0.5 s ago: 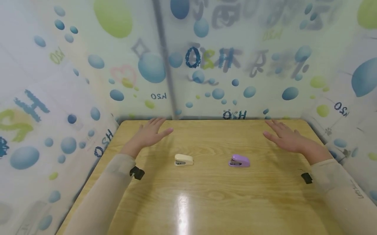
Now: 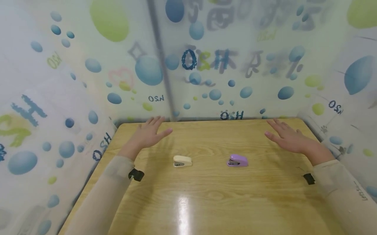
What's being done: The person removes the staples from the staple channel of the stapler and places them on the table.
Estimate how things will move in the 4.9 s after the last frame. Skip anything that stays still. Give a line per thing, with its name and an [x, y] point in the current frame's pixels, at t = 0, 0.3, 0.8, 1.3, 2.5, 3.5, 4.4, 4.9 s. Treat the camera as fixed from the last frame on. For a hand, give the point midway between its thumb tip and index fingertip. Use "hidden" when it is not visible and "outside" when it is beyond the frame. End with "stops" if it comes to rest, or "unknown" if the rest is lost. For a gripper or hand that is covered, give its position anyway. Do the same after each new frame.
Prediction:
purple stapler: [238, 161] [238, 161] [238, 161] [238, 161] [236, 161] [241, 161] [246, 161] [246, 160]
left hand: [165, 123] [186, 128] [222, 153] [227, 162] stops

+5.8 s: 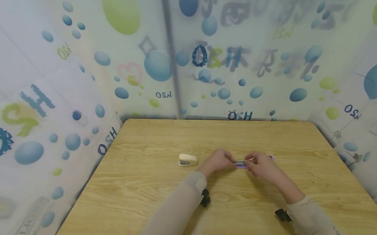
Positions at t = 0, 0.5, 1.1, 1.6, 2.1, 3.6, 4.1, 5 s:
purple stapler: [243, 166] [244, 165] [243, 166] [241, 166] [241, 166] [260, 164] stops
silver staple strip: [240, 163] [241, 163] [240, 163] [239, 162] [239, 162] [277, 149] [283, 164] [279, 168]
right hand: [242, 161] [242, 164] [241, 164] [238, 163] [236, 161] [277, 150] [281, 164] [278, 168]

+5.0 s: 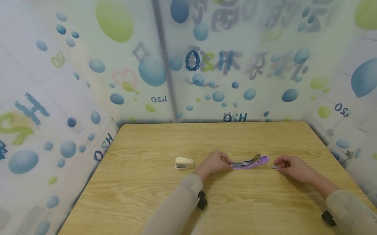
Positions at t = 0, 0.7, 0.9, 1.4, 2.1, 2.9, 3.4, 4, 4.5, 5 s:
left hand: [231, 167] [231, 167] [230, 166] [215, 151] [176, 149] [174, 166] stops
right hand: [273, 167] [273, 168] [275, 162] [253, 134] [197, 139] [171, 159] stops

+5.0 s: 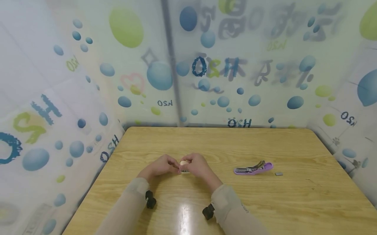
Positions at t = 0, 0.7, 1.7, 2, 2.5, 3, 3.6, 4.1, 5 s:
cream stapler: [184, 168] [187, 167] [190, 167] [190, 167] [192, 167] stops
right hand: [177, 164] [181, 161] [189, 160] [192, 160] [195, 160] [199, 161] [204, 162] [204, 162] [201, 153]

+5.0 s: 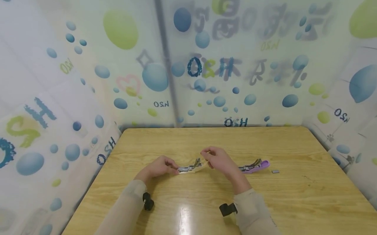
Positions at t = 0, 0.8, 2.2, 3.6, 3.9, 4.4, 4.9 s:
cream stapler: [192, 167] [182, 170] [201, 163] [203, 162] [205, 162] [190, 168] [193, 167]
silver staple strip: [183, 168] [183, 168] [181, 168] [178, 162] [178, 162] [193, 149] [210, 150]
right hand: [198, 153] [180, 166] [176, 168] [174, 162] [175, 158] [191, 149] [209, 150]

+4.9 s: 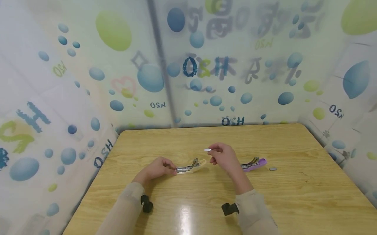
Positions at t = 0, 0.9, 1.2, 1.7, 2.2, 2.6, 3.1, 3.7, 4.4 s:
silver staple strip: [207, 150] [214, 164] [213, 167] stops
right hand: [207, 150] [212, 164] [211, 168] stops

